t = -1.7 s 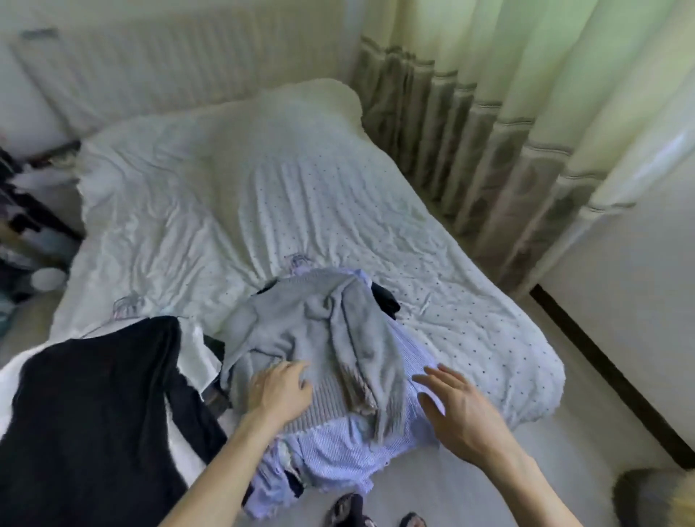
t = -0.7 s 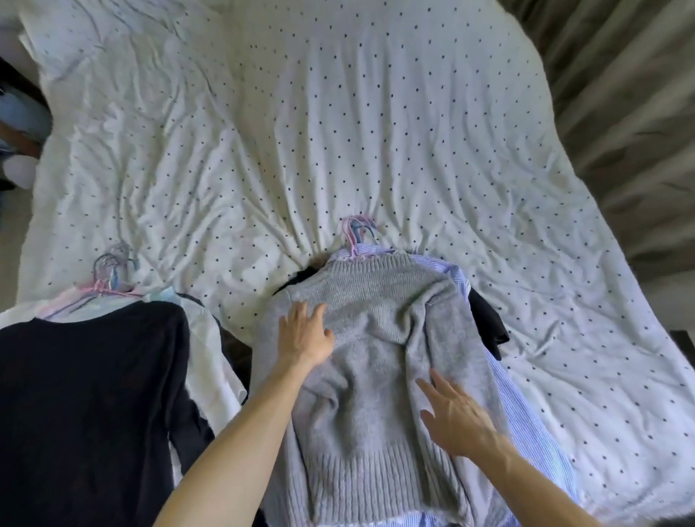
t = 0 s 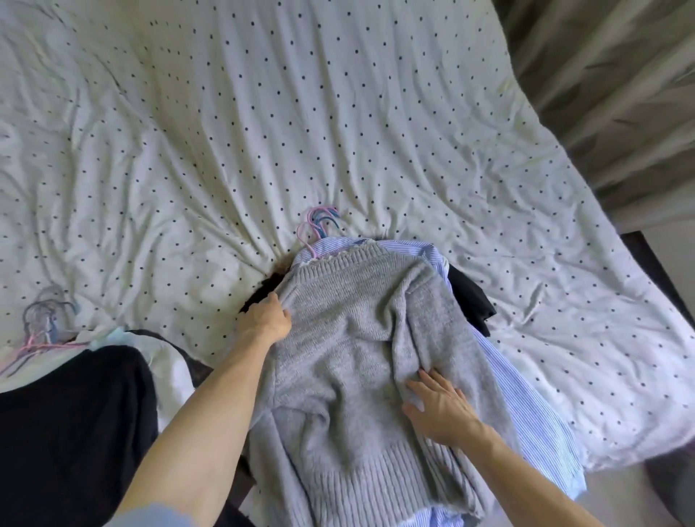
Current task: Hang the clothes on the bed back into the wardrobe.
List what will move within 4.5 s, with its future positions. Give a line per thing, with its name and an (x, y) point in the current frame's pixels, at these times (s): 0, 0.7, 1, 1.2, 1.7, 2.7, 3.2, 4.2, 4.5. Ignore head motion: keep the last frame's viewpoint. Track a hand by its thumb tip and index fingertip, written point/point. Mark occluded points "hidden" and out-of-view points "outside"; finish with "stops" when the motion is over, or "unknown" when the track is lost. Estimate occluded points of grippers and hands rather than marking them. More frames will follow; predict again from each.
gray knit cardigan on a pink hanger: (356, 375) (448, 482) outside outside hidden hidden hidden hidden hidden
left hand: (284, 308)/(271, 305) outside/(518, 494) outside unknown
right hand: (405, 398)/(408, 375) (550, 468)/(571, 495) outside unknown

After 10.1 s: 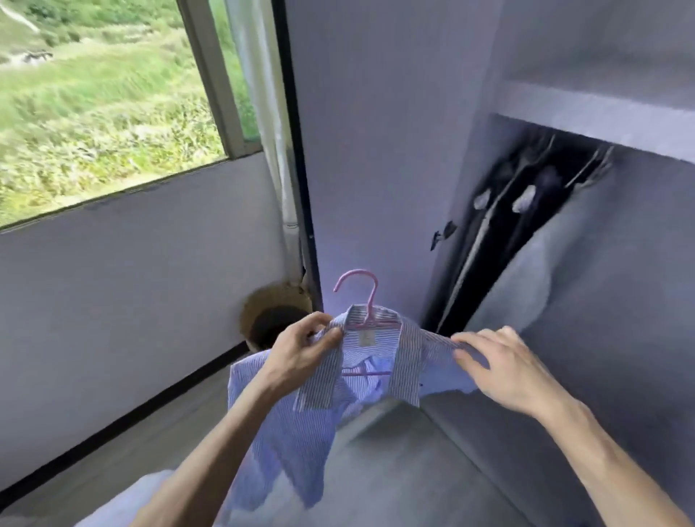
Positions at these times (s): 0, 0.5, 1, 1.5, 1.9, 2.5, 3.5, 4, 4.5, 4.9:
blue striped shirt on a pink hanger: (347, 386) (450, 391) (536, 434) (596, 365) (599, 287) (568, 284) (562, 268) stops
left hand: (344, 329)/(337, 334) (462, 315)/(458, 312) (496, 314)/(511, 278) (445, 177)/(455, 134) (440, 172)/(453, 136) (440, 172)/(457, 135) (392, 304)/(387, 277) outside outside outside
right hand: (457, 351)/(451, 343) (593, 457)/(592, 462) (609, 504)/(612, 518) (624, 325)/(620, 331) (631, 228)/(631, 232) (573, 251)/(597, 229) (497, 287)/(489, 270) (238, 522)/(221, 512) outside outside

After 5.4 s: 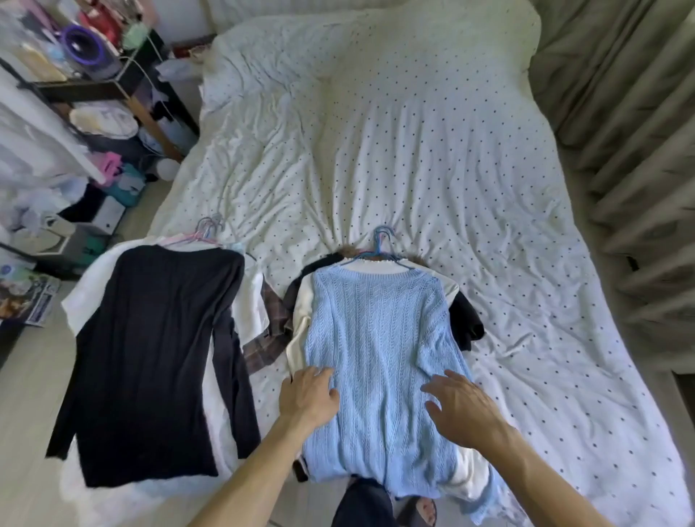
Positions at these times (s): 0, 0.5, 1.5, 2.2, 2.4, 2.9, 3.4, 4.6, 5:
light blue knit sweater on a blue hanger: (378, 364) (378, 364) (380, 368) outside outside outside outside hidden hidden
left hand: (334, 387)/(332, 368) (337, 285)/(334, 270) (356, 299)/(351, 298) outside outside unknown
right hand: (425, 398)/(419, 381) (398, 346)/(406, 325) (406, 354)/(412, 358) outside outside unknown

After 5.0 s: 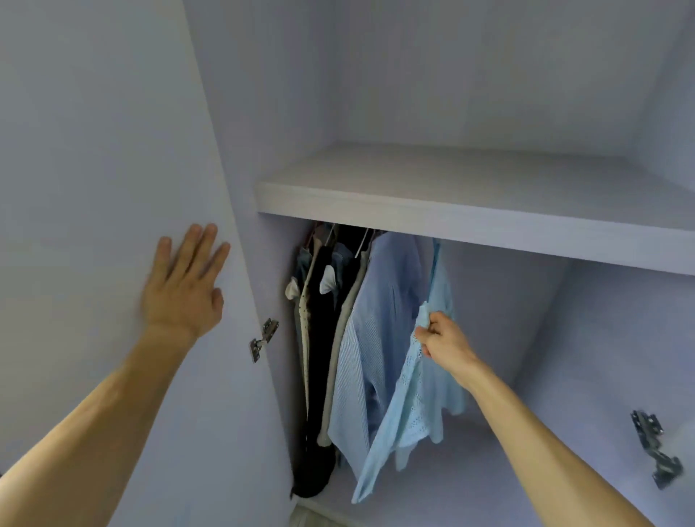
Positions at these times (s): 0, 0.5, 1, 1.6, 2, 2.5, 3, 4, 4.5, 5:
light blue knit sweater on a blue hanger: (424, 386) (400, 342) (393, 336) (385, 335) stops
left hand: (218, 287)/(217, 241) (221, 284)/(224, 242) (221, 283)/(224, 241) (219, 329)/(224, 283) outside unknown
right hand: (418, 329)/(423, 335) (400, 292)/(402, 287) (385, 296)/(386, 290) (373, 325)/(383, 300) (233, 515)/(219, 507) outside unknown

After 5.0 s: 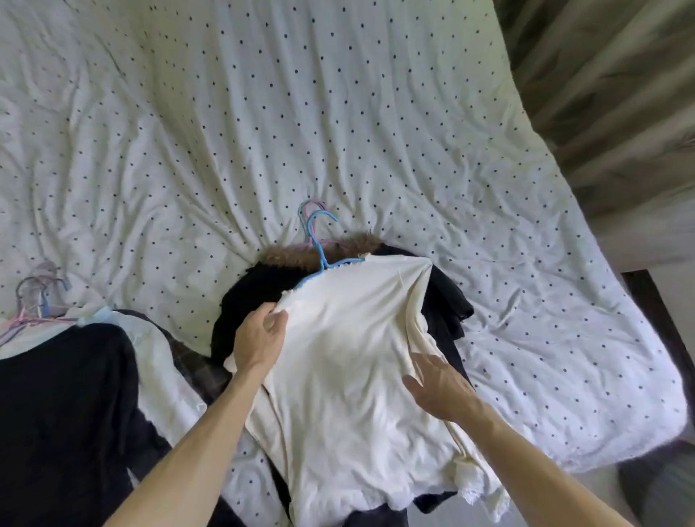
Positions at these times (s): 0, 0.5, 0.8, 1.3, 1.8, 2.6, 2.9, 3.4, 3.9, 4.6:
cream long-sleeved top on a blue hanger: (353, 380) (395, 437) outside outside outside outside outside outside hidden outside
left hand: (283, 313)/(276, 310) (462, 511)/(441, 520) outside unknown
right hand: (405, 373)/(413, 352) (467, 476)/(471, 482) outside unknown

